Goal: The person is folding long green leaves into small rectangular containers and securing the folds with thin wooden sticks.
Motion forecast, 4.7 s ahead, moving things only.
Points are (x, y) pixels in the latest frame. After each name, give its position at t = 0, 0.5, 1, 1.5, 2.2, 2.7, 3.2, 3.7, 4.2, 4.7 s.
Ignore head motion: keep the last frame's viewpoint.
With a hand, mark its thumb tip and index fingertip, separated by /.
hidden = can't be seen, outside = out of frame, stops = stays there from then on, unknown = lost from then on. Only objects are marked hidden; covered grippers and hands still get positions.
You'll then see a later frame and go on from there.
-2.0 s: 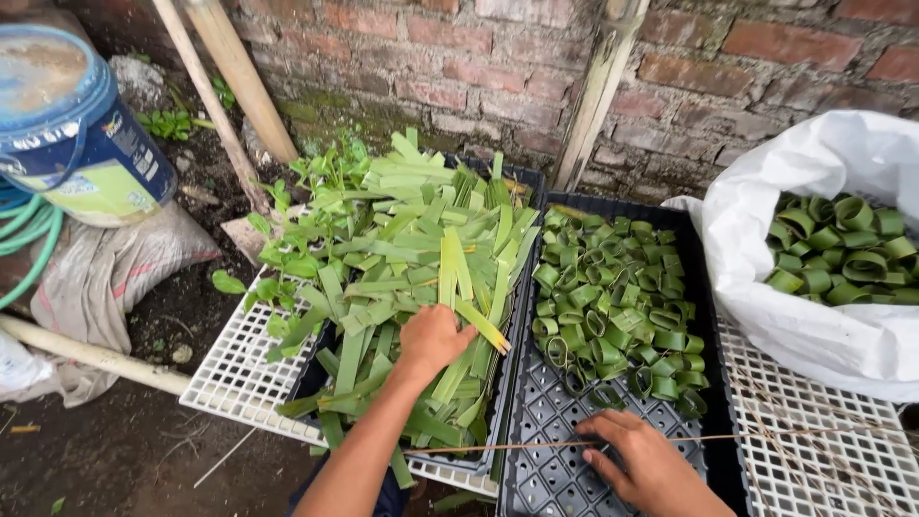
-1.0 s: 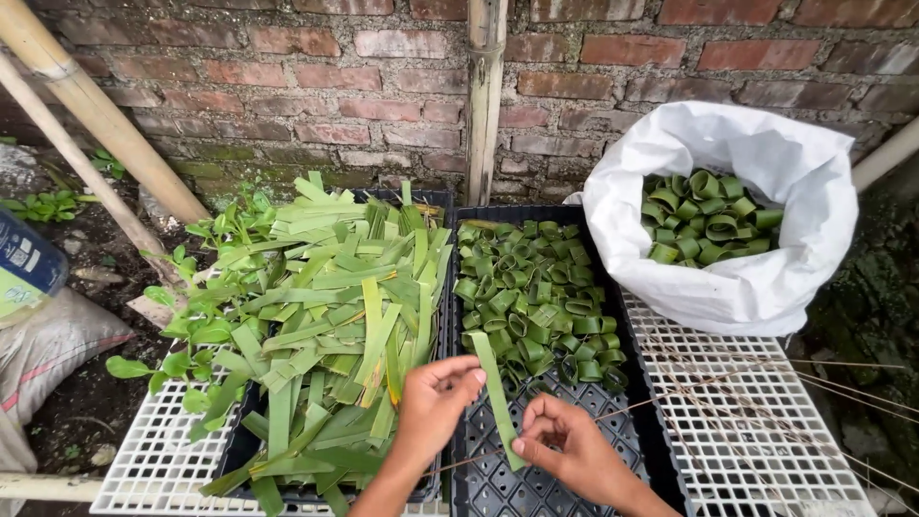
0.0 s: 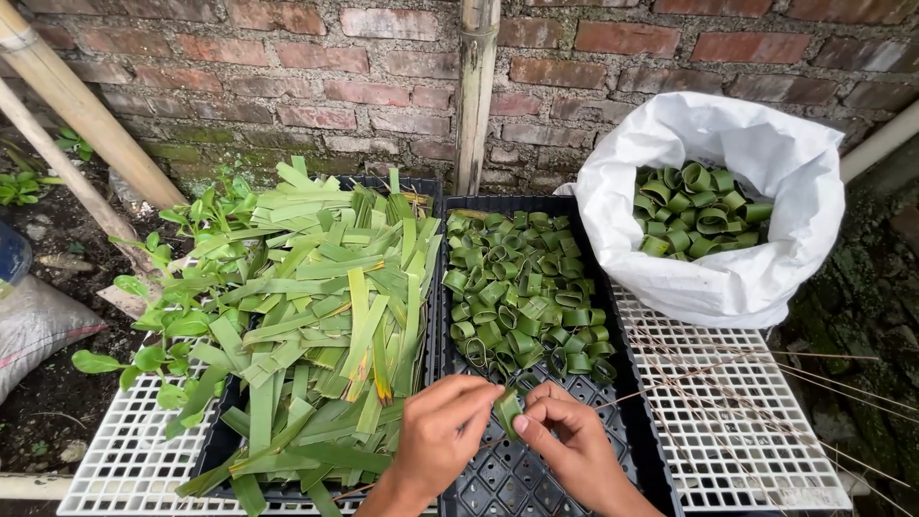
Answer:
green leaf strip (first rolled into a ring): (507, 412) (519, 418) (520, 404) (517, 399) (519, 396) (467, 366) (345, 323) (487, 378) (482, 377) (509, 392)
thin wooden stick: (617, 401) (617, 401) (617, 401) (617, 401) (617, 401) (617, 401) (567, 422) (702, 487) (708, 467) (706, 469)
left hand: (489, 396)/(502, 386) (512, 418)/(513, 414) (514, 413)/(516, 411) (514, 411)/(519, 413) (527, 415)/(529, 409) (478, 385)/(471, 398) (356, 333)/(348, 368) (494, 402)/(501, 397) (488, 398)/(496, 401) (517, 415)/(493, 441)
right hand: (517, 421)/(519, 439) (543, 413)/(523, 441) (524, 425)/(519, 437) (518, 425)/(511, 402) (517, 425)/(513, 424) (474, 390)/(482, 397) (355, 493)/(365, 490) (537, 443)/(532, 444) (542, 389)/(530, 379) (535, 410)/(530, 408)

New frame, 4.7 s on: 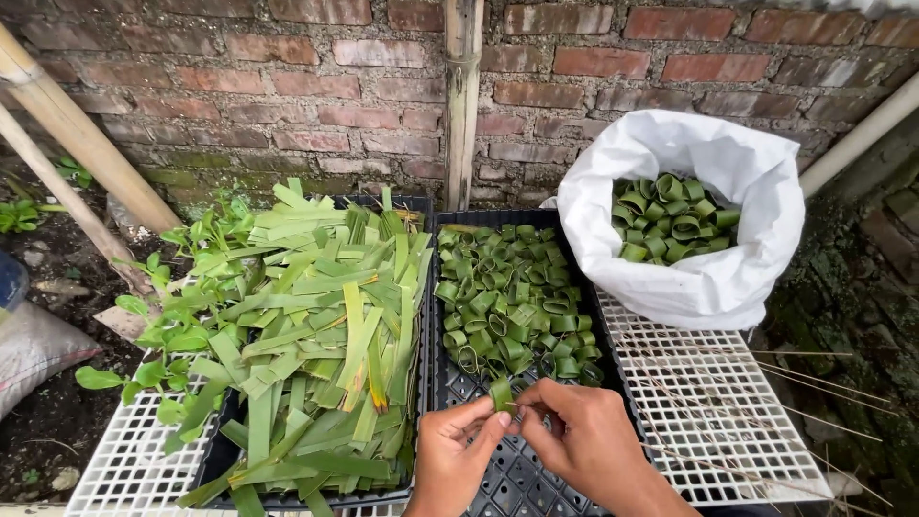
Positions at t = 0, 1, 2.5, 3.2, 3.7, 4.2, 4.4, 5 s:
green leaf strip (first rolled into a ring): (501, 395) (501, 400) (512, 412) (508, 417) (509, 416) (513, 404) stops
thin wooden stick: (689, 462) (681, 465) (671, 408) (661, 398) (678, 392) (698, 398) (692, 403) (700, 438)
left hand: (509, 416)/(486, 442) (495, 413)/(500, 408) (510, 427)/(516, 433) (506, 427)/(511, 435) (505, 422)/(509, 434) (511, 425)/(512, 421) (509, 419)/(510, 421) (509, 421)/(519, 416)
right hand: (526, 410)/(522, 409) (510, 421)/(514, 426) (513, 426)/(516, 428) (520, 430)/(520, 425) stops

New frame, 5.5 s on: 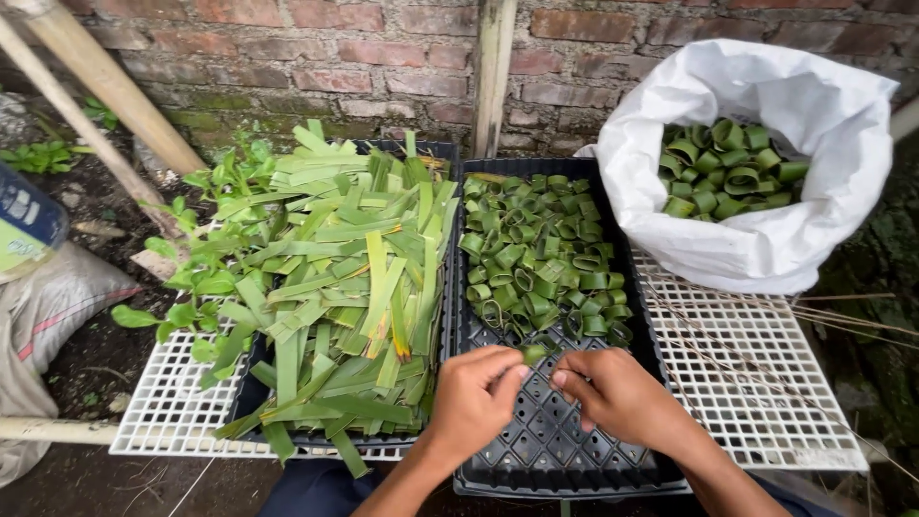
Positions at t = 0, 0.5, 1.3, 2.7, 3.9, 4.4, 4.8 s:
thin wooden stick: (725, 414) (758, 436) (557, 357) hidden (527, 295) stops
wide gray-green leaf strip: hidden hidden hidden (380, 274) (379, 244) (375, 227) (381, 225)
pale green leaf strip: hidden hidden hidden (353, 275) (353, 275) (353, 275) (384, 281)
left hand: (522, 369)/(533, 368) (510, 352)/(502, 297) (380, 320)/(393, 336) (352, 308)/(347, 295) (387, 293)/(382, 277) (366, 310)/(370, 300) (418, 324)/(383, 304)
right hand: (552, 376)/(573, 400) (551, 399)/(577, 419) (566, 372)/(560, 372) (560, 360)/(559, 322) (560, 368)/(555, 334) (559, 370)/(554, 337) (555, 373)/(550, 343)

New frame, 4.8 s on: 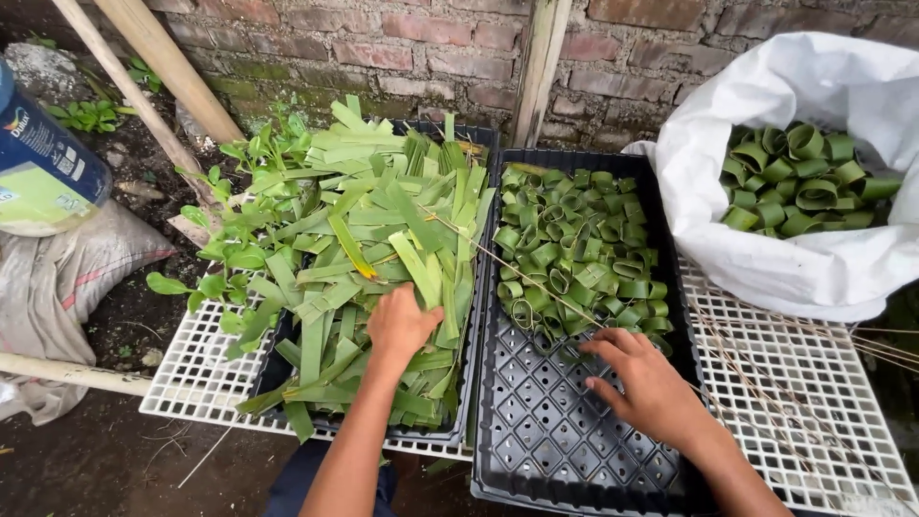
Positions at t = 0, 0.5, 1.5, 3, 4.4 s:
green leaf strip (second rolled into a ring): hidden hidden hidden (434, 314) (533, 351)
pale green leaf strip: (415, 269) (410, 248) (418, 262) hidden hidden
left hand: (445, 315)/(411, 290) (439, 281)/(442, 273) (370, 332)/(406, 317) (422, 256)/(459, 241) (526, 335)/(523, 324)
right hand: (585, 382)/(582, 349) (582, 383)/(578, 349) (586, 390)/(583, 356) (601, 377)/(594, 349) (559, 391)/(542, 384)

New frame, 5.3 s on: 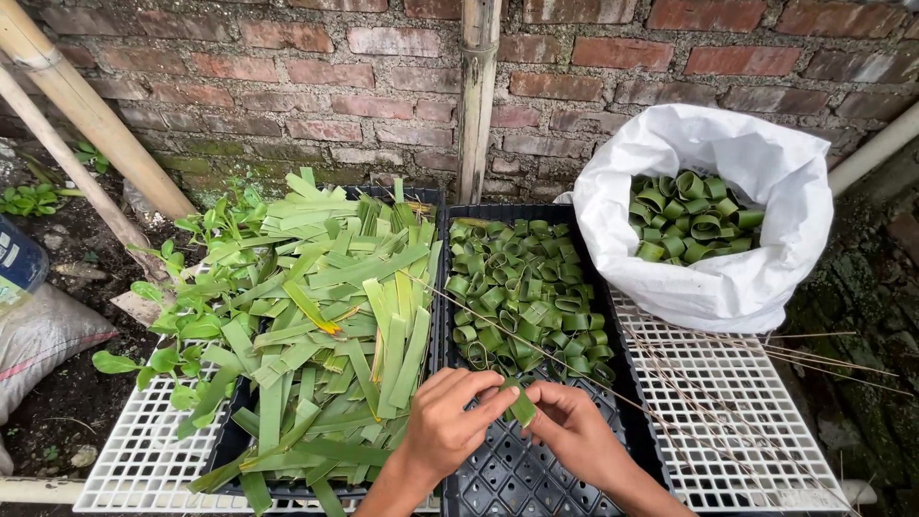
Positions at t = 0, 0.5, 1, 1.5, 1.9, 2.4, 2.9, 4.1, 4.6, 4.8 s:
thin wooden stick: (538, 349) (538, 349) (538, 349) (538, 349) (538, 349) (538, 349) (538, 349) (543, 318) (619, 433) (647, 439)
green leaf strip (second rolled into a ring): (520, 404) (516, 406) (518, 392) (516, 391) (507, 380) (514, 377) (513, 385) (420, 351) (484, 382) (502, 388)
left hand: (493, 392)/(515, 387) (510, 395)/(511, 392) (510, 396)/(514, 401) (507, 390)/(513, 394) (502, 387)/(505, 391) (517, 396)/(516, 381) (521, 410)/(517, 390) (425, 367)/(419, 345) (493, 401)/(496, 396) (509, 412)/(514, 398)
right hand: (515, 409)/(511, 419) (517, 411)/(509, 421) (521, 402)/(516, 414) (519, 403)/(507, 408) (510, 402)/(503, 390) (513, 399)/(519, 403) (513, 401)/(516, 410) (453, 260)/(432, 259) (487, 393)/(501, 405) (502, 400)/(517, 410)

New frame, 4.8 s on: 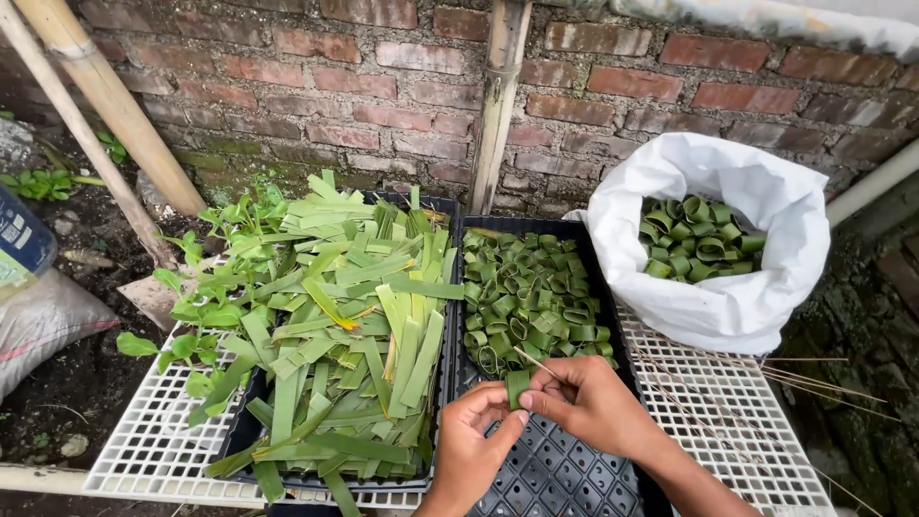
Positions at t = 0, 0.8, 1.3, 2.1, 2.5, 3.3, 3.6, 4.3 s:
thin wooden stick: (661, 438) (672, 452) (710, 452) (692, 473) (690, 479) (700, 421) (684, 421) (676, 427)
green leaf strip (second rolled into a ring): (518, 388) (530, 406) (524, 401) (518, 404) (519, 407) (528, 403) (528, 403) (532, 428)
left hand: (524, 411)/(530, 398) (542, 430)/(540, 425) (531, 423)/(533, 396) (525, 420)/(528, 403) (520, 421)/(525, 407) (532, 425)/(537, 403) (531, 425)/(535, 408) (529, 437)/(536, 442)
right hand: (518, 399)/(532, 409) (536, 419)/(547, 428) (572, 413)/(546, 403) (541, 429)/(542, 427) (537, 428)/(536, 431) (537, 421)/(534, 424) (536, 419)/(535, 424) (535, 435)/(531, 442)

